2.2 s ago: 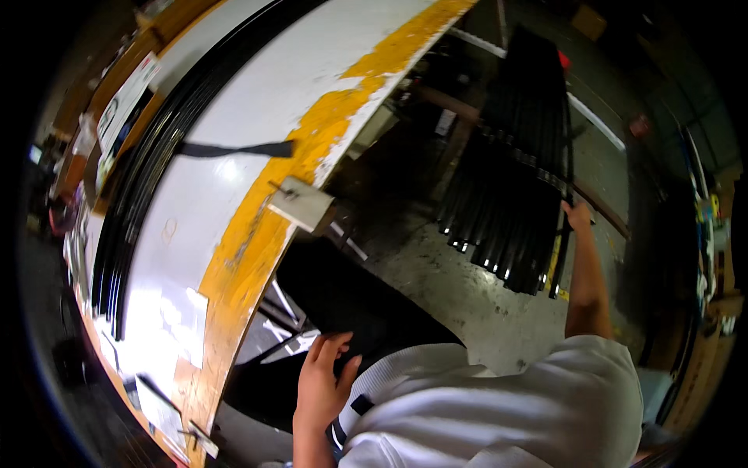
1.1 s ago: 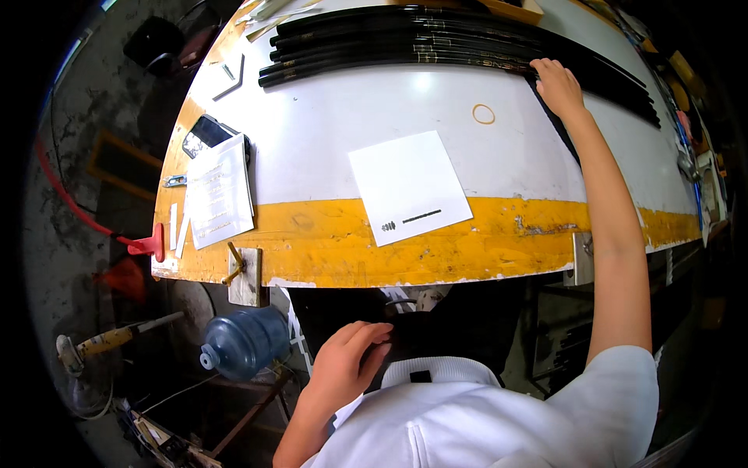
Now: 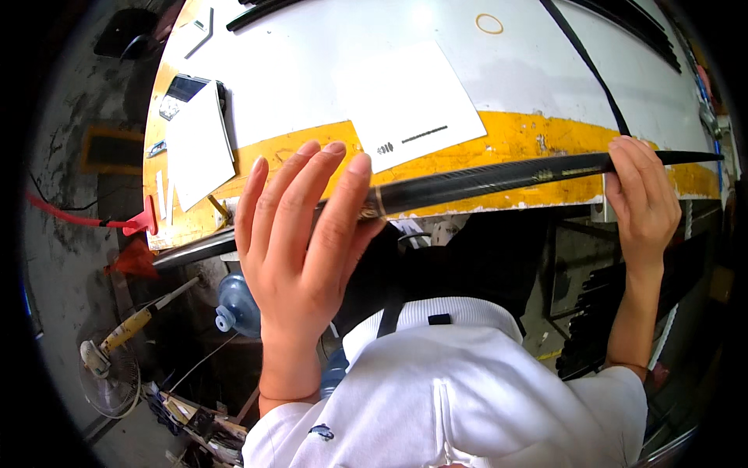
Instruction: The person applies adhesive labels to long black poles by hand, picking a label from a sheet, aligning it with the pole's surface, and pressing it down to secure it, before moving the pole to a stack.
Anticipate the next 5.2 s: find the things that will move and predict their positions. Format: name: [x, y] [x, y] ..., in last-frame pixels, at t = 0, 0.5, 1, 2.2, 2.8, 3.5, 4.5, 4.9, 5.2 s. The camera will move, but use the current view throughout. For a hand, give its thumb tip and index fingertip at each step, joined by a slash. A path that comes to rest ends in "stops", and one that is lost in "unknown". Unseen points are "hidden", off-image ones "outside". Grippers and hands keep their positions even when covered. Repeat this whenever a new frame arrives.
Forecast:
long black pole with gold lettering: [491, 179] [434, 189] [414, 189] [427, 186] stops
clear adhesive label with gold print: [416, 138] [416, 138] [416, 138] [434, 113] [426, 116] [501, 199] [482, 233] [455, 198] [450, 195]
left hand: [366, 207]/[362, 163] [305, 213]/[310, 180] [310, 214]/[309, 177] [391, 114]/[421, 87] [399, 131]/[424, 88] [464, 140]/[429, 52] [435, 249]/[419, 255] [407, 205]/[393, 217] [404, 202]/[392, 213]
right hand: [620, 172]/[615, 145] [558, 192]/[551, 166] [529, 179]/[529, 154] [489, 93]/[492, 83] [491, 78]/[486, 97] [623, 163]/[599, 183] [550, 221]/[562, 214] [525, 192]/[544, 174] [515, 190]/[531, 168]

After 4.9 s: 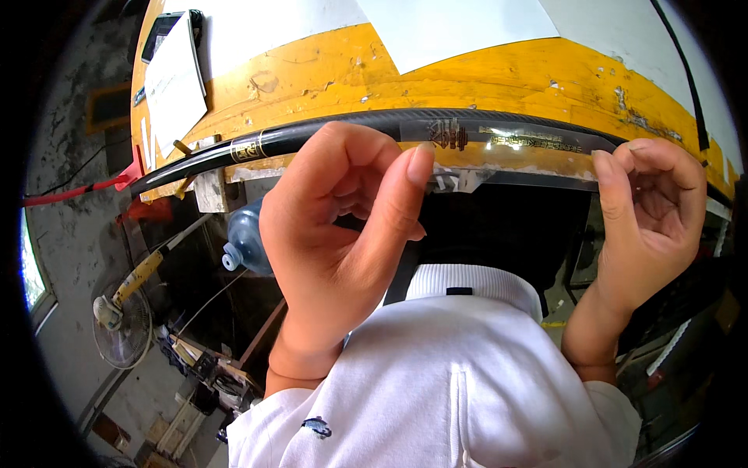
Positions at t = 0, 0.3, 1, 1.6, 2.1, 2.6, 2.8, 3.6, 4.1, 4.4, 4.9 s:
left hand: [423, 153]/[401, 168] [422, 145]/[403, 159] [426, 144]/[409, 157] [424, 143]/[407, 165] [415, 139]/[398, 166] [413, 138]/[396, 164] [414, 145]/[402, 166] [433, 147]/[408, 164] [429, 144]/[407, 164] [429, 140]/[408, 164] [421, 140]/[399, 165]
right hand: [600, 161]/[635, 145] [585, 153]/[615, 129] [588, 152]/[617, 129] [583, 157]/[609, 135] [577, 158]/[601, 131] [596, 166]/[614, 150] [598, 160]/[615, 146] [597, 159]/[623, 142] [593, 159]/[618, 137] [591, 162]/[615, 145] [583, 161]/[609, 139]

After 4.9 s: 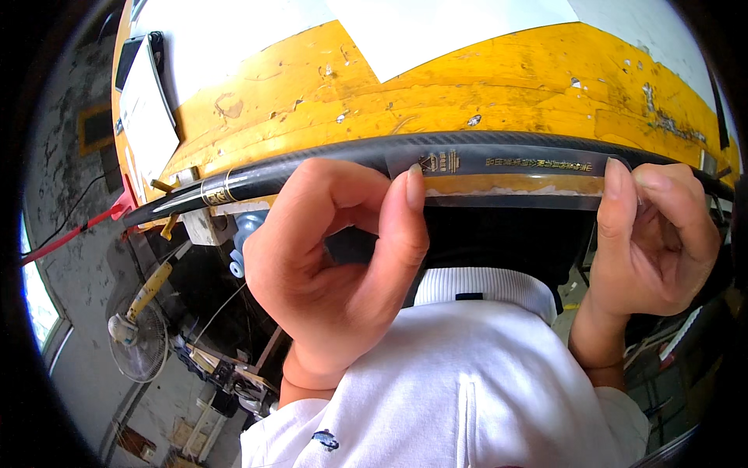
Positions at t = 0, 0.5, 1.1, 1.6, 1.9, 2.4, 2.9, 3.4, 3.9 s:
long black pole with gold lettering: [453, 149] [453, 149] [453, 149] [453, 149] [453, 149] [453, 149] [443, 152] [442, 152] [684, 266]
clear adhesive label with gold print: [512, 171] [506, 172] [505, 170] [504, 172] [503, 166] [511, 161] [521, 151] [531, 149] [696, 298]
left hand: [413, 173]/[388, 202] [403, 173]/[385, 204] [396, 174]/[380, 206] [398, 176]/[382, 208] [405, 166]/[387, 203] [413, 174]/[393, 204] [274, 171]/[287, 148] [291, 179]/[297, 144] [466, 322]/[462, 263]
right hand: [608, 181]/[645, 167] [606, 171]/[644, 164] [598, 171]/[637, 161] [596, 171]/[627, 162] [593, 195]/[582, 160] [562, 217]/[583, 147] [543, 214]/[554, 138] [602, 204]/[630, 140] unknown

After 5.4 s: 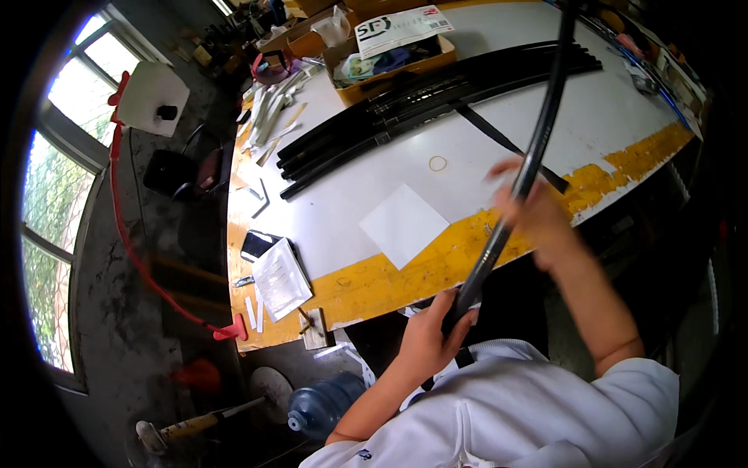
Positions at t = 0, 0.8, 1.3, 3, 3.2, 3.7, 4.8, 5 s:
long black pole with gold lettering: [535, 158] [644, 217] [664, 312] hidden hidden hidden hidden hidden
white backing sheet: [403, 225] [403, 225] [403, 225] [403, 225] [403, 225] [403, 225] [432, 208] [438, 202]
left hand: [475, 315]/[461, 297] [506, 341]/[504, 302] [548, 320]/[564, 297] unknown
right hand: [488, 203]/[490, 183] [613, 228]/[614, 238] [649, 317]/[657, 324] [530, 190]/[526, 185] [509, 255]/[488, 208] [558, 406]/[491, 346] [498, 233]/[489, 234] [477, 247]/[468, 250]

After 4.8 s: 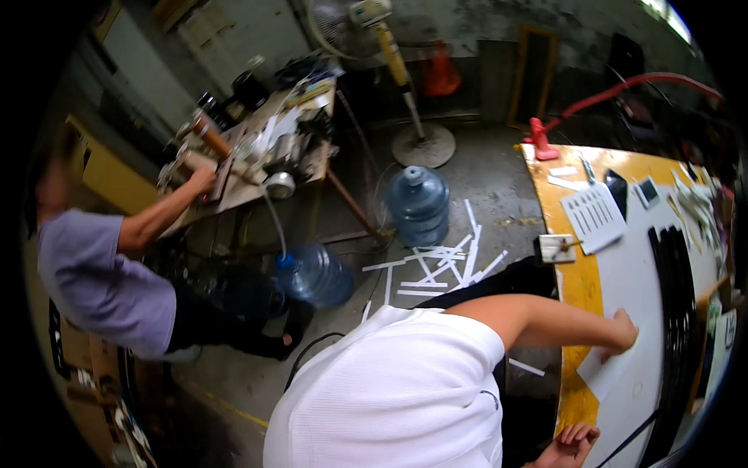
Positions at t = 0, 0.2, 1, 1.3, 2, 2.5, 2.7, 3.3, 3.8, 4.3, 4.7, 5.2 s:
white backing sheet: [603, 370] [605, 376] [596, 377] [486, 226] [278, 127] hidden hidden hidden hidden hidden hidden hidden
long black pole with gold lettering: [659, 384] [659, 384] [659, 384] [659, 384] [659, 384] [659, 384] [659, 384] [650, 384] [647, 381] [641, 378] [557, 397] [536, 375]
left hand: [597, 363]/[619, 333] [605, 364]/[623, 336] [607, 365]/[609, 359] [471, 209]/[464, 204] [262, 127]/[267, 129] [283, 68]/[283, 58] [473, 151]/[477, 148] [518, 291]/[531, 298] [510, 300]/[524, 306] [525, 298]/[541, 304] [579, 339]/[606, 330] [572, 305]/[588, 308]
right hand: [587, 439]/[590, 431] [590, 424]/[593, 416] [585, 403]/[593, 396] [576, 380]/[580, 367] [554, 351]/[555, 343] [538, 351]/[538, 342] [557, 393]/[557, 387] [648, 436]/[658, 425] [653, 425]/[656, 421] outside/[649, 456] outside [568, 461]/[587, 451]

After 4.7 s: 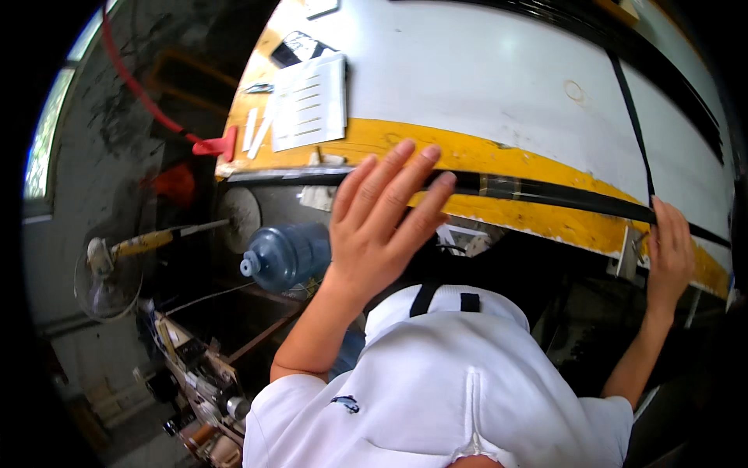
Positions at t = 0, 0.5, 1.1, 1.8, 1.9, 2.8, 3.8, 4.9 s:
long black pole with gold lettering: [532, 192] [505, 204] [496, 203] [526, 236] [529, 240] [534, 253] [536, 258] [539, 258]
left hand: [444, 214]/[445, 175] [398, 194]/[408, 175] [395, 191]/[397, 169] [373, 212]/[371, 194] [372, 229]/[368, 211] [373, 264]/[369, 246] [376, 271]/[373, 255] [373, 269]/[374, 255]
right hand: [663, 231]/[659, 199] [618, 231]/[620, 212] [603, 234]/[605, 217] [625, 242]/[634, 229] [630, 241]/[638, 227] [633, 239]/[643, 220] [638, 250]/[644, 227] [629, 244]/[643, 229]

